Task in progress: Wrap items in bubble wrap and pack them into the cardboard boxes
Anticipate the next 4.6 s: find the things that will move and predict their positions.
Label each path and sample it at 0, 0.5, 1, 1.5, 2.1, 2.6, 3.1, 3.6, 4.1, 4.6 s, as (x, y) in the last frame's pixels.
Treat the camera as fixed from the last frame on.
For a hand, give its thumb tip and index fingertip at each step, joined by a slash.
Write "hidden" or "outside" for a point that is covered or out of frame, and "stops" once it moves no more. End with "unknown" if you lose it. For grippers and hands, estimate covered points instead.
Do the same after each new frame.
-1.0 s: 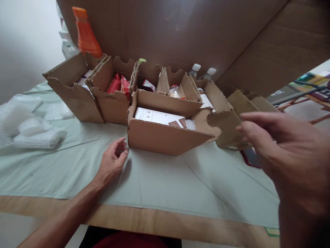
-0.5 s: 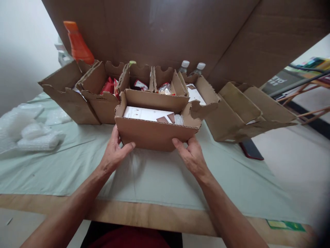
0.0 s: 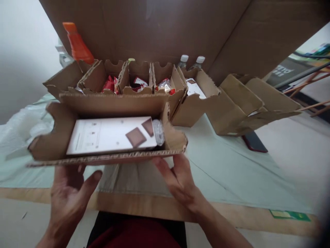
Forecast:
cardboard box holding a white carton: (113, 134) (108, 140) (141, 151) (114, 144) (151, 147) (150, 144) (247, 177) (253, 156) (246, 139) hidden
small bubble wrap roll: (159, 132) (151, 139) (174, 155) (163, 143) (178, 160) (178, 158) hidden hidden hidden hidden
left hand: (106, 164)/(90, 146) (98, 164)/(86, 150) (117, 166)/(109, 151) unknown
right hand: (158, 154)/(163, 129) (150, 163)/(154, 139) (165, 183)/(175, 159) (159, 171)/(166, 143) (164, 189)/(184, 167) (162, 179)/(197, 145) (233, 206)/(291, 210) (227, 174)/(314, 190) (221, 159)/(295, 167) unknown

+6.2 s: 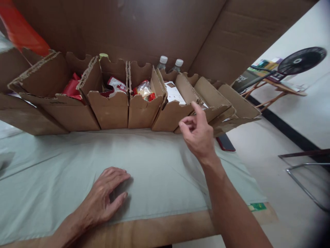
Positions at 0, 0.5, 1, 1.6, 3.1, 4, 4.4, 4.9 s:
taped cardboard box holding a white carton: (174, 102) (186, 127) (156, 127) (128, 128) (124, 128) stops
bubble wrap strip: hidden hidden hidden hidden hidden hidden outside (69, 217)
left hand: (125, 191)/(133, 178) (123, 191)/(130, 180) (162, 180)/(160, 148) (100, 160)/(86, 140) outside (37, 177)/(36, 182) (39, 181)/(36, 172) (66, 191)/(63, 198)
right hand: (182, 123)/(188, 105) (196, 152)/(193, 149) unknown

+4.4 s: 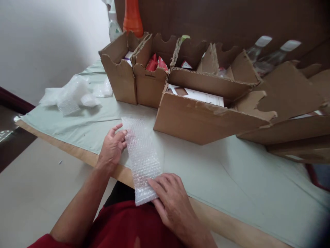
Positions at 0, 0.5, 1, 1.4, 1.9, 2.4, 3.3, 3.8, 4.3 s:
bubble wrap strip: (142, 158) (175, 159) (177, 159) (171, 159) (179, 161) (184, 162) (183, 164) (159, 163) (136, 162)
left hand: (129, 131)/(124, 125) (141, 145)/(135, 149) (137, 144)/(128, 135) (138, 146)/(130, 136) (139, 150)/(134, 136) (161, 165)/(167, 154) (138, 149)/(135, 150) (120, 129)/(117, 122) (137, 117)/(139, 107)
right hand: (156, 194)/(147, 186) (232, 188)/(220, 172) (189, 183)/(185, 172) (231, 188)/(229, 178) (227, 175)/(228, 171) (182, 169)/(179, 156) (228, 174)/(227, 175) (198, 188)/(194, 169) unknown

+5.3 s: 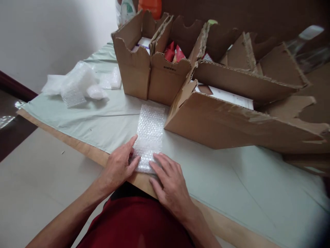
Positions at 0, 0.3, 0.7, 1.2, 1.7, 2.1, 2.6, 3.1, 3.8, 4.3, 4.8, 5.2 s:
bubble wrap strip: (150, 138) (149, 141) (149, 148) (147, 152) (147, 152) (151, 156) (150, 163) (174, 186) outside (287, 109) (266, 114) (274, 116)
left hand: (135, 155)/(138, 135) (138, 173)/(143, 159) (136, 166)/(140, 157) (138, 173)/(141, 163) (136, 166)/(139, 156) (141, 155)/(141, 146) (144, 170)/(145, 155) (174, 194)/(177, 181) (175, 165)/(177, 160) (173, 168)/(180, 165) (175, 168)/(181, 166) (167, 139)/(165, 124)
right hand: (156, 174)/(150, 164) (156, 170)/(148, 166) (155, 168)/(151, 160) (155, 172)/(149, 167) (153, 173)/(147, 166) (156, 171)/(153, 161) (158, 170)/(155, 160) (176, 189)/(174, 173) outside (294, 106)/(304, 105) (268, 115)/(268, 121) outside

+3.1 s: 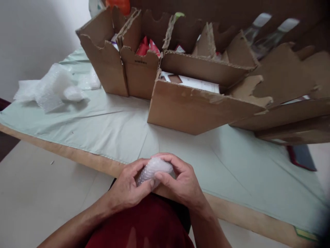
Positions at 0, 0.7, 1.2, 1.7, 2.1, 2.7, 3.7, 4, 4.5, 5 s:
taped cardboard box holding a white carton: (196, 98) (196, 98) (196, 98) (196, 98) (196, 98) (230, 136) (200, 134) (197, 134) (207, 140) (287, 146)
bubble wrap strip: (155, 171) outside (240, 87) (227, 94) (232, 95) (283, 140) (241, 143) (234, 140) (246, 150) (319, 172)
left hand: (155, 178)/(158, 166) (157, 153)/(160, 149) (156, 156)/(162, 152) (157, 155)/(163, 153) (144, 129)/(143, 116) (172, 155)/(165, 129) (161, 143)/(154, 123) (149, 147)/(141, 125) (160, 152)/(151, 131) (209, 175)/(214, 145)
right hand: (156, 172)/(154, 159) outside (245, 84)/(254, 83) (229, 96)/(231, 101) (291, 115)/(289, 105) unknown

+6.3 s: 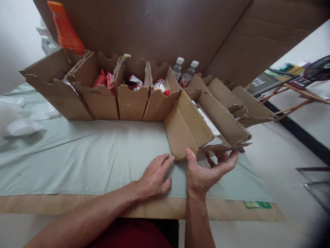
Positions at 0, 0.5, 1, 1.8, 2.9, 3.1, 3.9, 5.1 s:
taped cardboard box holding a white carton: (202, 126) (194, 111) (194, 106) (192, 100) (192, 94) stops
cardboard box holding a cracker packet: (161, 92) (161, 92) (161, 92) (161, 92) (161, 92) (161, 92) (199, 163) (162, 123)
left hand: (167, 179)/(175, 158) (167, 180)/(175, 159) (166, 180)/(176, 162) (165, 180)/(174, 163) (162, 168)/(166, 159) (163, 168)/(166, 162) (138, 141)/(130, 121) (130, 147)/(128, 140)
right hand: (185, 148)/(234, 147) (177, 128)/(213, 122) (171, 138)/(173, 126) (166, 135)/(170, 125) (166, 128)/(166, 120) (163, 106)/(169, 90) (252, 200)/(252, 189) (177, 145)/(176, 147)

